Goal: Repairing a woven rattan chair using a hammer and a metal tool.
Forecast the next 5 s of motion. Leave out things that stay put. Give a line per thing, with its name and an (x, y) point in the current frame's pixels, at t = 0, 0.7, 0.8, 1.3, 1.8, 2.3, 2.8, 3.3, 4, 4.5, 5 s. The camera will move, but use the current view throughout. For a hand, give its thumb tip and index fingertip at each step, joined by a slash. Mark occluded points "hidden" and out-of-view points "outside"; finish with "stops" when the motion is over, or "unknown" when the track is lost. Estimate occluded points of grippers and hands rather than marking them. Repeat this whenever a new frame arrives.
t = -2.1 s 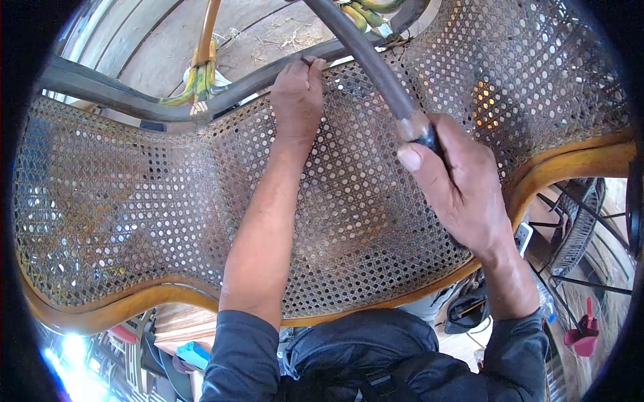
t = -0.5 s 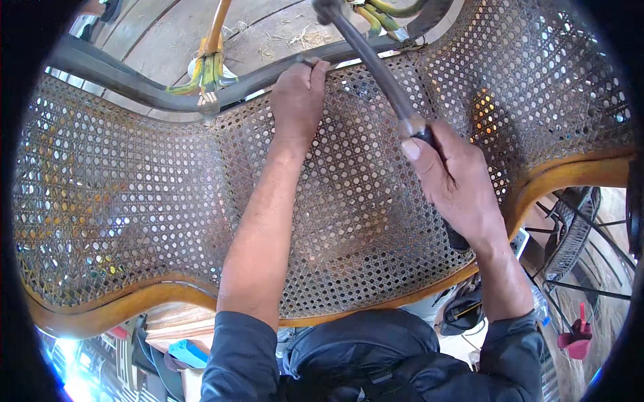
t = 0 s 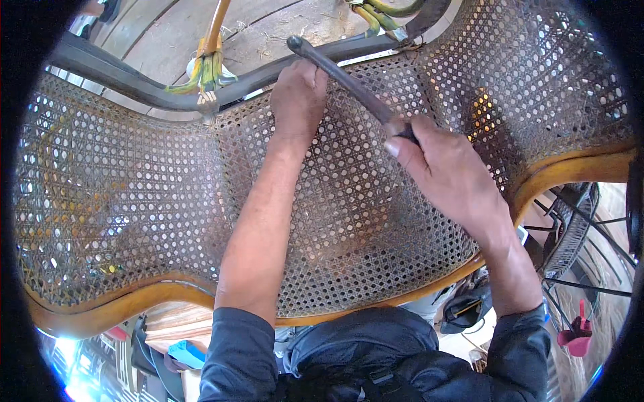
hammer with dark grip: (380, 111) (402, 105) (400, 104) (407, 101) (410, 107) (404, 110) (415, 105) (394, 106) (418, 122) (412, 117) (395, 99)
thin metal punch tool: (302, 62) (296, 64) (297, 63) (312, 57) (304, 60) (304, 59) (315, 59) (319, 57) (275, 73) (290, 67) (291, 67)
left hand: (326, 65)/(321, 68) (313, 64)/(308, 69) (314, 64)/(309, 68) (324, 64)/(314, 64) (324, 61)/(315, 65) (321, 64)/(312, 69) (328, 64)/(319, 65) (331, 63)/(316, 69) (297, 73)/(291, 76) (306, 70)/(297, 71) (309, 66)/(299, 77)
right hand: (395, 145)/(407, 133) (409, 140)/(420, 138) (406, 140)/(416, 137) (407, 139)/(417, 138) (414, 138)/(419, 136) (409, 142)/(421, 146) (420, 143)/(423, 132) (409, 139)/(420, 133) (422, 142)/(419, 155) (413, 138)/(414, 154) (395, 131)/(400, 132)

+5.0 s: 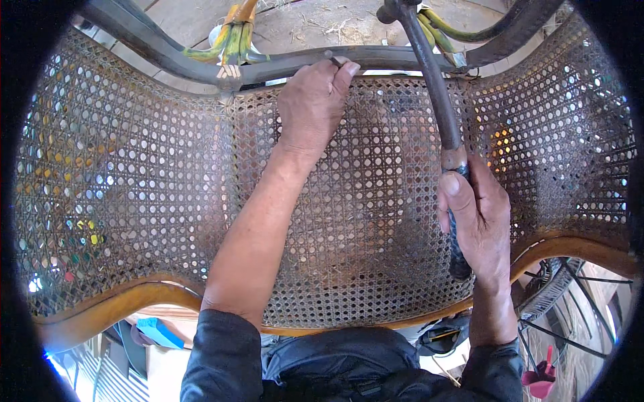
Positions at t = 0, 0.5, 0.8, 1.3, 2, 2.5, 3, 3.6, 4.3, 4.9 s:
hammer with dark grip: (449, 136) (459, 139) (443, 134) (449, 139) (435, 136) (431, 147) (416, 151) (453, 148) (408, 151) (424, 135)
thin metal punch tool: (335, 61) (348, 59) (348, 59) (309, 62) (325, 60) (339, 64) (322, 62) (302, 61) (325, 66) (301, 61)
left hand: (356, 67)/(339, 75) (365, 72)/(345, 76) (366, 73)/(341, 80) (335, 66)/(317, 82) (347, 69)/(330, 72) (350, 78)/(332, 78) (353, 72)/(335, 77) (323, 67)/(308, 73) (342, 74)/(321, 83) (321, 66)/(304, 84)
right hand: (444, 174)/(441, 169) (446, 198)/(453, 177) (441, 181)/(444, 166) (446, 183)/(448, 172) (434, 177)/(440, 170) (423, 197)/(432, 185) (427, 186)/(433, 177) (456, 176)/(448, 184) (410, 198)/(419, 183) (425, 174)/(437, 181)

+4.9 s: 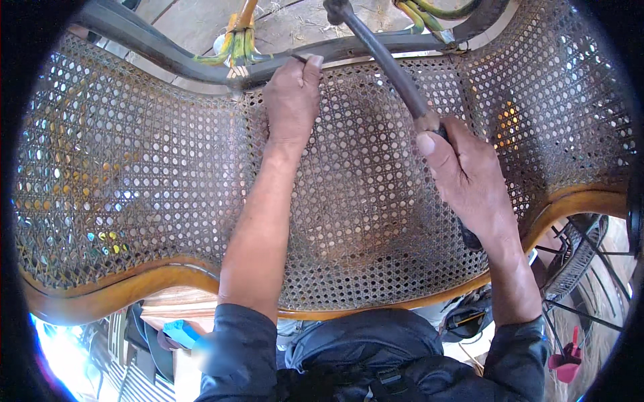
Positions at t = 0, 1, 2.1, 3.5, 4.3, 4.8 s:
hammer with dark grip: (416, 104) (385, 102) (396, 107) (403, 109) (396, 116) (373, 112)
thin metal punch tool: (300, 57) (314, 58) (294, 61) (306, 60) (281, 65) (285, 67)
left hand: (319, 59)/(306, 78) (328, 63)/(317, 71) (310, 64)/(298, 79) (325, 64)/(309, 76) (297, 64)/(289, 82) (301, 70)/(296, 75)
right hand: (419, 136)/(436, 147) (392, 132)/(417, 139) (400, 139)/(416, 151) (407, 143)/(428, 154) (398, 145)/(403, 148) (380, 144)/(394, 143)

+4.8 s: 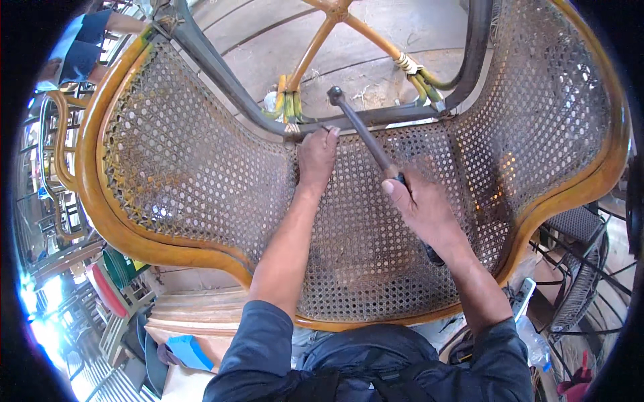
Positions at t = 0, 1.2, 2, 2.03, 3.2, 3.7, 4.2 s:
hammer with dark grip: (383, 163) (395, 157) (394, 165) (393, 164) (375, 161) (380, 168) (379, 164)
thin metal punch tool: (325, 128) hidden (311, 130) (312, 130) (325, 129) (314, 131) (318, 134)
left hand: (337, 131)/(332, 135) (351, 132)/(346, 134) (325, 130)/(321, 132) (326, 130)/(321, 132) (331, 132)/(322, 138) (324, 132)/(318, 135) (322, 133)/(317, 139)
right hand: (387, 182)/(398, 184) (399, 175)/(405, 173) (395, 183)/(397, 185) (394, 183)/(396, 185) (383, 180)/(400, 185) (385, 188)/(399, 189) (382, 182)/(397, 188)

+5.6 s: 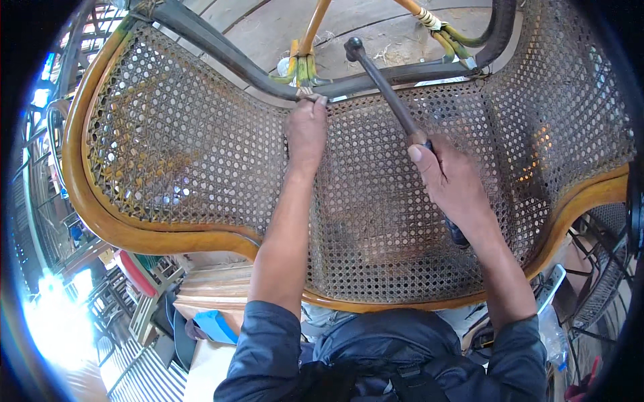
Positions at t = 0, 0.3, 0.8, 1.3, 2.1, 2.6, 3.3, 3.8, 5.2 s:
hammer with dark grip: (409, 125) (400, 131) (389, 139) (390, 129) (401, 122) (380, 127) (387, 123) (390, 125) (422, 218)
thin metal punch tool: (310, 99) (317, 99) (322, 100) (310, 97) (295, 93) (303, 95) (291, 94) (282, 93) (278, 179)
left hand: (323, 98)/(320, 105) (327, 98)/(323, 99) (331, 99)/(321, 107) (321, 99)/(313, 104) (310, 93)/(306, 98) (314, 98)/(303, 106) (305, 95)/(301, 107) (297, 93)/(292, 100) (293, 178)/(290, 173)
right hand: (413, 149)/(421, 153) (402, 150)/(412, 156) (391, 160)/(409, 166) (394, 150)/(410, 162) (401, 141)/(413, 152) (384, 148)/(400, 158) (386, 141)/(400, 154) (393, 141)/(404, 155) (415, 236)/(419, 232)

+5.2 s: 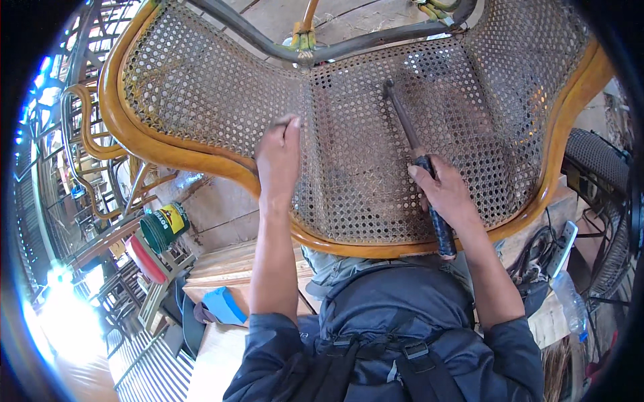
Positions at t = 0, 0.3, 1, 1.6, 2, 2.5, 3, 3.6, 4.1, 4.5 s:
hammer with dark grip: (418, 153) (399, 132) (357, 91) (372, 98) (368, 92) (370, 84) (356, 106) (375, 107) (374, 94) (368, 91)
thin metal punch tool: (281, 124) (285, 66) (295, 68) (293, 73) stops
left hand: (294, 120)/(292, 120) (298, 67)/(293, 78) (304, 71)/(296, 75) (303, 75)/(293, 86) stops
right hand: (412, 168)/(417, 171) (393, 146)/(397, 152) (363, 109)/(366, 112) (376, 112)/(383, 124) (373, 112)/(381, 127) (372, 105)/(379, 124) (356, 115)/(365, 121) (379, 123)/(385, 134) (374, 114)/(382, 131) (368, 113)/(379, 127)

